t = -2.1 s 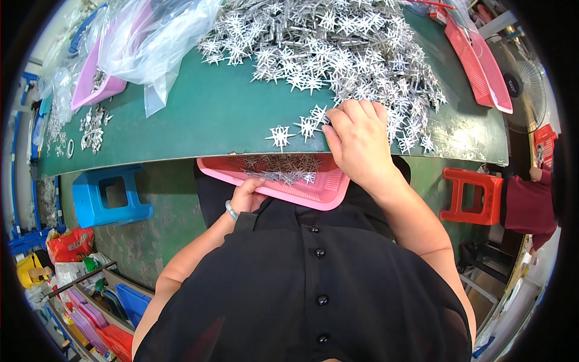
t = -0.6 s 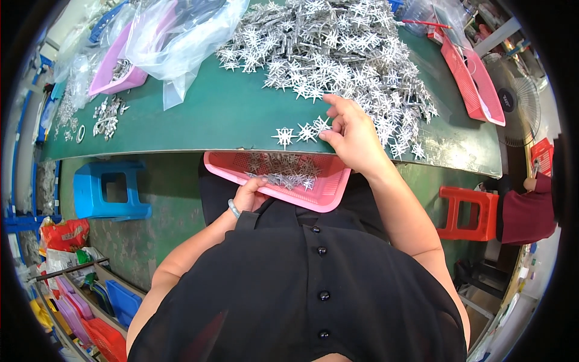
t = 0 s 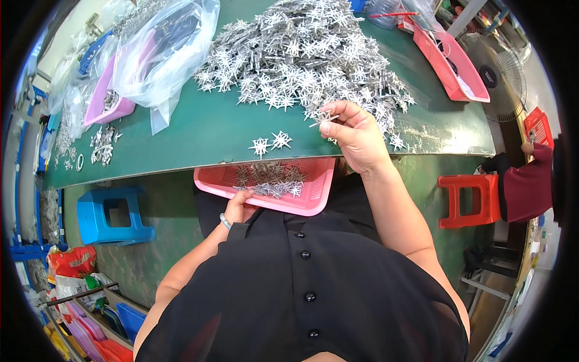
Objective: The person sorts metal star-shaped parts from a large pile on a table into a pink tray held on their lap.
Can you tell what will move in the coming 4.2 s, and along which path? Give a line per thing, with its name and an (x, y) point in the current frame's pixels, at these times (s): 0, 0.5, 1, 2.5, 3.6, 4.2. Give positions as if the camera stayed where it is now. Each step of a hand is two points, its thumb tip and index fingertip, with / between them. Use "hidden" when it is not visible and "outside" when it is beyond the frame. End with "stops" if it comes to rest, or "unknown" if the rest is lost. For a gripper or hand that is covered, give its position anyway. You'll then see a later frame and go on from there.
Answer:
pink plastic tray: (266, 186) (265, 185) (264, 181) (291, 194) (303, 194) (301, 195)
metal star-shaped part: (261, 146) (261, 146) (261, 146) (306, 180) hidden hidden
metal star-shaped part: (323, 119) (328, 120) (408, 105) (439, 121) stops
left hand: (250, 191)/(260, 185) (249, 192)/(260, 185) (245, 193)/(255, 184) (273, 189)/(282, 183) (282, 186)/(294, 186) (279, 187)/(289, 186)
right hand: (323, 127)/(323, 110) (329, 127)/(328, 112) (410, 113)/(413, 101) (314, 177)/(317, 147) (350, 155)/(343, 135) (348, 169)/(350, 160)

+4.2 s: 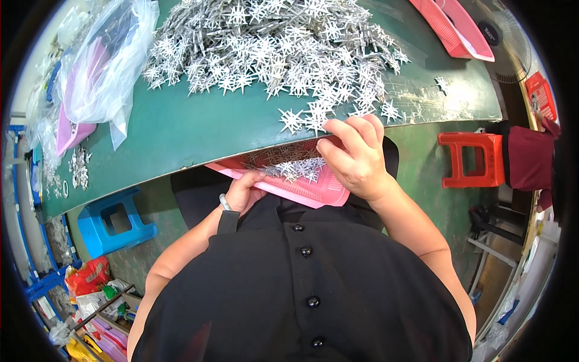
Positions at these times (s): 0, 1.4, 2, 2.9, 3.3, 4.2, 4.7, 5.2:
metal star-shaped part: (290, 120) (276, 137) (276, 136) (276, 136) (276, 136) (276, 136) (276, 169) hidden
metal star-shaped part: (316, 120) (293, 121) (294, 126) (294, 126) (294, 126) (301, 119) hidden hidden
metal star-shaped part: hidden hidden (303, 110) (434, 69) (436, 76) stops
right hand: (330, 151)/(330, 141) (295, 136)/(306, 110) (305, 121)/(301, 109) (434, 68)/(435, 59) (390, 83)/(391, 70) (303, 136)/(293, 110) (299, 161)/(292, 138) (313, 152)/(308, 134)

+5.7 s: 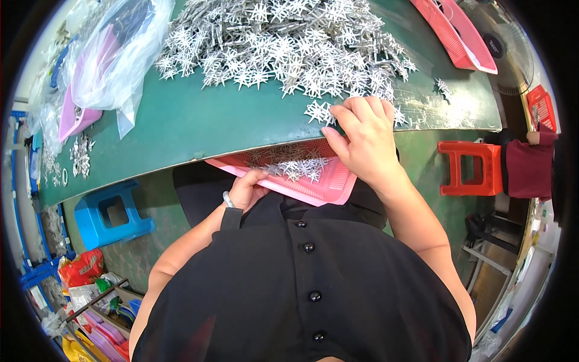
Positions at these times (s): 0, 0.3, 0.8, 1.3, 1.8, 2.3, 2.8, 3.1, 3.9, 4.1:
pink plastic tray: (287, 174) (287, 174) (284, 175) (303, 172) (307, 173) (310, 172) (320, 170) (320, 170) (313, 173) (312, 172)
metal star-shaped part: (316, 111) (319, 117) (290, 133) hidden hidden hidden hidden hidden hidden hidden
metal star-shaped part: (327, 114) (336, 123) hidden hidden hidden hidden hidden hidden hidden hidden
metal star-shaped part: (369, 120) (369, 120) (369, 120) (369, 120) (343, 133) hidden hidden hidden hidden hidden
metal star-shaped part: hidden hidden hidden hidden hidden (362, 114) (345, 132) (345, 132) hidden hidden
metal star-shaped part: hidden hidden hidden hidden hidden hidden (360, 111) (360, 111) (350, 130) (350, 129)
left hand: (261, 172)/(271, 169) (261, 172)/(273, 167) (260, 171)/(273, 164) (273, 170)/(282, 164) (280, 169)/(288, 161) stops
right hand: (329, 132)/(335, 113) (339, 139)/(344, 119) (305, 159)/(301, 133) (378, 137)/(385, 120) (366, 140)/(374, 121) (362, 142)/(367, 120) (395, 129)/(405, 111) (392, 131)/(400, 115) (355, 147)/(361, 117) (345, 142)/(353, 105)

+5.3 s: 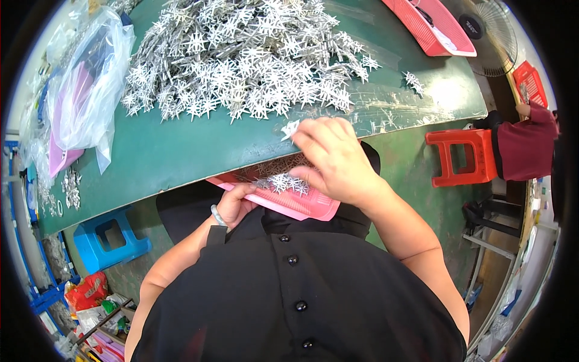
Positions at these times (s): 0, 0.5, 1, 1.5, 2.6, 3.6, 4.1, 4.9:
metal star-shaped part: (291, 130) (289, 145) stops
metal star-shaped part: hidden (334, 120) hidden hidden (332, 123) (321, 139) (320, 140) (318, 143)
metal star-shaped part: hidden hidden (329, 102) (325, 110) (333, 110) (324, 121) (327, 125) hidden
right hand: (298, 172)/(299, 140) (333, 134)/(341, 112) (326, 109)/(335, 100) (323, 117)/(331, 113) (345, 133)/(348, 111) (329, 153)/(332, 126) (330, 141)/(342, 118) (309, 155)/(314, 122)

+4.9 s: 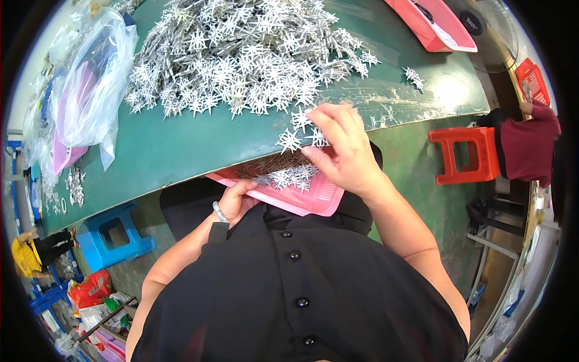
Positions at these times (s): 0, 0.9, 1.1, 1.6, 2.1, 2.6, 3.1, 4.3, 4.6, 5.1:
pink plastic tray: (284, 182) (281, 185) (279, 185) (274, 186) (265, 189) (259, 190) (260, 190) (250, 192) stops
metal star-shaped part: hidden hidden hidden hidden hidden hidden (215, 136) (214, 153) (213, 153) (207, 150)
left hand: (253, 183)/(261, 172) (252, 184)/(261, 178) (251, 184)/(260, 177) (247, 188)/(257, 178) (242, 190)/(252, 181) (237, 191)/(247, 179) stops
right hand: (309, 150)/(313, 117) (288, 114)/(285, 84) (294, 127)/(283, 106) (278, 136)/(273, 104) (256, 130)/(256, 108) (248, 131)/(238, 124) (246, 129)/(219, 116) (239, 168)/(224, 155) (233, 172)/(222, 157) (215, 158)/(218, 137)

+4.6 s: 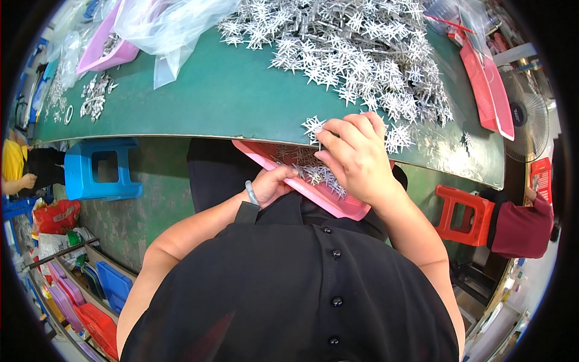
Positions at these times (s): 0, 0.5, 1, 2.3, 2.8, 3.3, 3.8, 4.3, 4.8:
metal star-shaped part: hidden hidden (326, 106) (368, 118) (370, 124) (374, 126) stops
left hand: (296, 171)/(304, 158) (293, 170)/(301, 163) (291, 170)/(300, 161) (288, 169)/(297, 162) (285, 171)/(294, 164) stops
right hand: (325, 155)/(325, 136) (311, 133)/(322, 115) (329, 116)/(334, 114) (371, 123)/(371, 113) (385, 123)/(376, 115) (385, 129)/(381, 124) (392, 126)/(385, 122) stops

